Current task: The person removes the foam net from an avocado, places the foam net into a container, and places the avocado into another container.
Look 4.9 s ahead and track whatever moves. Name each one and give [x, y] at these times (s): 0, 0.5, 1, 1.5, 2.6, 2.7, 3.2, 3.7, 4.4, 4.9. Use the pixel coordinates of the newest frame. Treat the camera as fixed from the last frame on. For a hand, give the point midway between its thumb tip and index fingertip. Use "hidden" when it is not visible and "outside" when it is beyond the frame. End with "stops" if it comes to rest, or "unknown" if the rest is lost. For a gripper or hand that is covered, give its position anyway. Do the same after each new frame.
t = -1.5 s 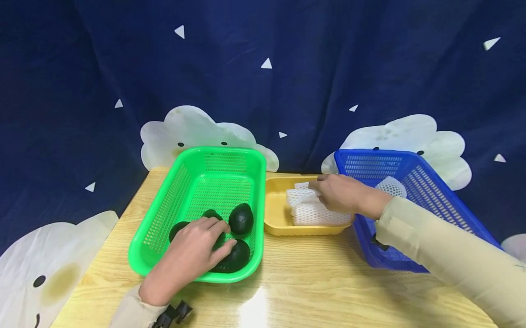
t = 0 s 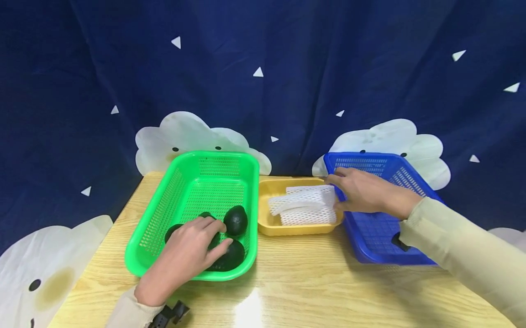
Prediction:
white foam net sleeve: [376, 186] [376, 186] [376, 186] [371, 197] [368, 196] [368, 196] [366, 198] [365, 197] [368, 193] [370, 188]
dark green avocado: [373, 189] [373, 189] [373, 189] [371, 195] [368, 194] [367, 194] [365, 197] [366, 197] [368, 191] [370, 187]
left hand: [230, 237] [234, 239] [239, 243] [248, 244] [256, 242] stops
right hand: [331, 196] [345, 192] [354, 187] [365, 187] [365, 194] [362, 197] [363, 203] [363, 202] [366, 198] [366, 191]

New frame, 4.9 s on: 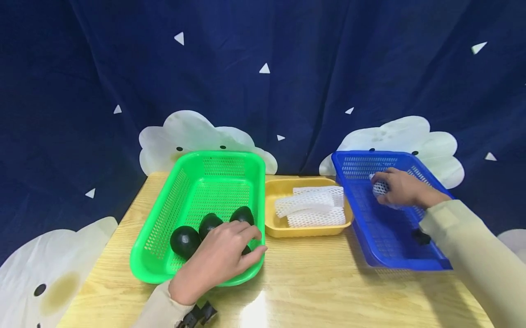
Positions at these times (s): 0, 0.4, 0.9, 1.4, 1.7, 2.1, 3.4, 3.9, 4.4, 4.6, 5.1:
white foam net sleeve: [381, 189] [381, 179] [375, 182] [366, 190] [362, 206] [351, 234] [319, 283] [318, 289] stops
dark green avocado: [383, 189] [383, 180] [377, 183] [369, 192] [365, 208] [354, 237] [322, 285] [321, 291] stops
left hand: [262, 245] [262, 246] [263, 247] [264, 248] [264, 247] [268, 250] [303, 288] [307, 302] [304, 286] [301, 286] [299, 279]
right hand: [376, 192] [373, 183] [366, 185] [358, 194] [353, 209] [343, 239] [311, 290] [310, 293] [311, 291] [314, 288] [319, 290]

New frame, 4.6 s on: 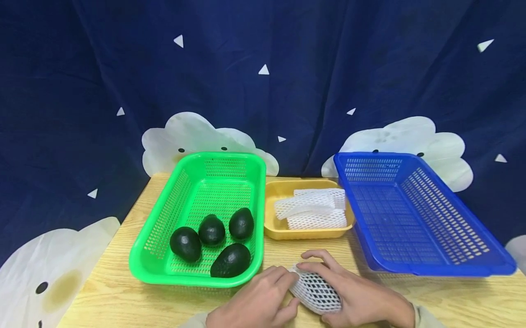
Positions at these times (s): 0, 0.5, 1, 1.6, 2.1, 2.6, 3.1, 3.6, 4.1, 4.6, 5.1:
white foam net sleeve: [315, 291] [317, 293] [320, 302] [324, 306] [328, 307] [328, 306] [325, 305] [321, 304] stops
dark green avocado: [318, 292] [321, 294] [323, 302] [323, 305] [323, 307] [319, 307] [315, 305] [311, 304] [308, 305] stops
left hand: [299, 289] [298, 282] [296, 293] [295, 306] [305, 310] [309, 309] [308, 313] [314, 313] stops
right hand: [313, 291] [318, 294] [323, 301] [323, 301] [329, 303] [329, 309] [327, 308] [323, 305] [322, 308] stops

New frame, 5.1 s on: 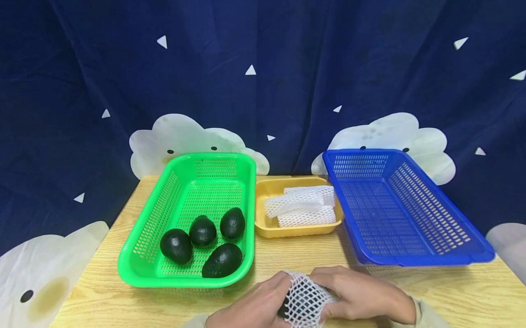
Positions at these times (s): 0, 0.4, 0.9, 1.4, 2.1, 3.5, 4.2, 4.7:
dark green avocado: [298, 301] [297, 300] [296, 301] [294, 300] [291, 301] [284, 304] [281, 305] [280, 304]
right hand: [313, 306] [313, 305] [310, 301] [308, 296] stops

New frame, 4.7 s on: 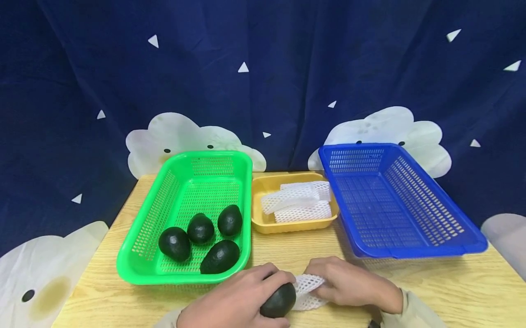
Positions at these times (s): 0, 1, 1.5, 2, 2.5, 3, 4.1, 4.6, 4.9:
dark green avocado: [276, 298] [260, 264] [243, 243] [237, 221] [222, 196] [210, 184] [199, 179] [197, 184] [195, 182]
left hand: [299, 303] [276, 267] [261, 243] [255, 221] [238, 195] [225, 182] [209, 180] [207, 183] [204, 183]

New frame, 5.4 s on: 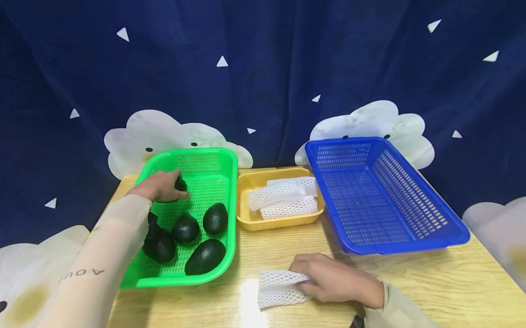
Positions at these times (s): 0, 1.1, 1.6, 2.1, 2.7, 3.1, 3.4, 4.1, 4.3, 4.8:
dark green avocado: [178, 186] [178, 187] [180, 188] [176, 193] [174, 200] stops
left hand: [188, 184] [190, 187] [191, 188] [190, 192] [191, 191] [185, 182] [182, 179] [191, 179] [193, 182] [208, 193]

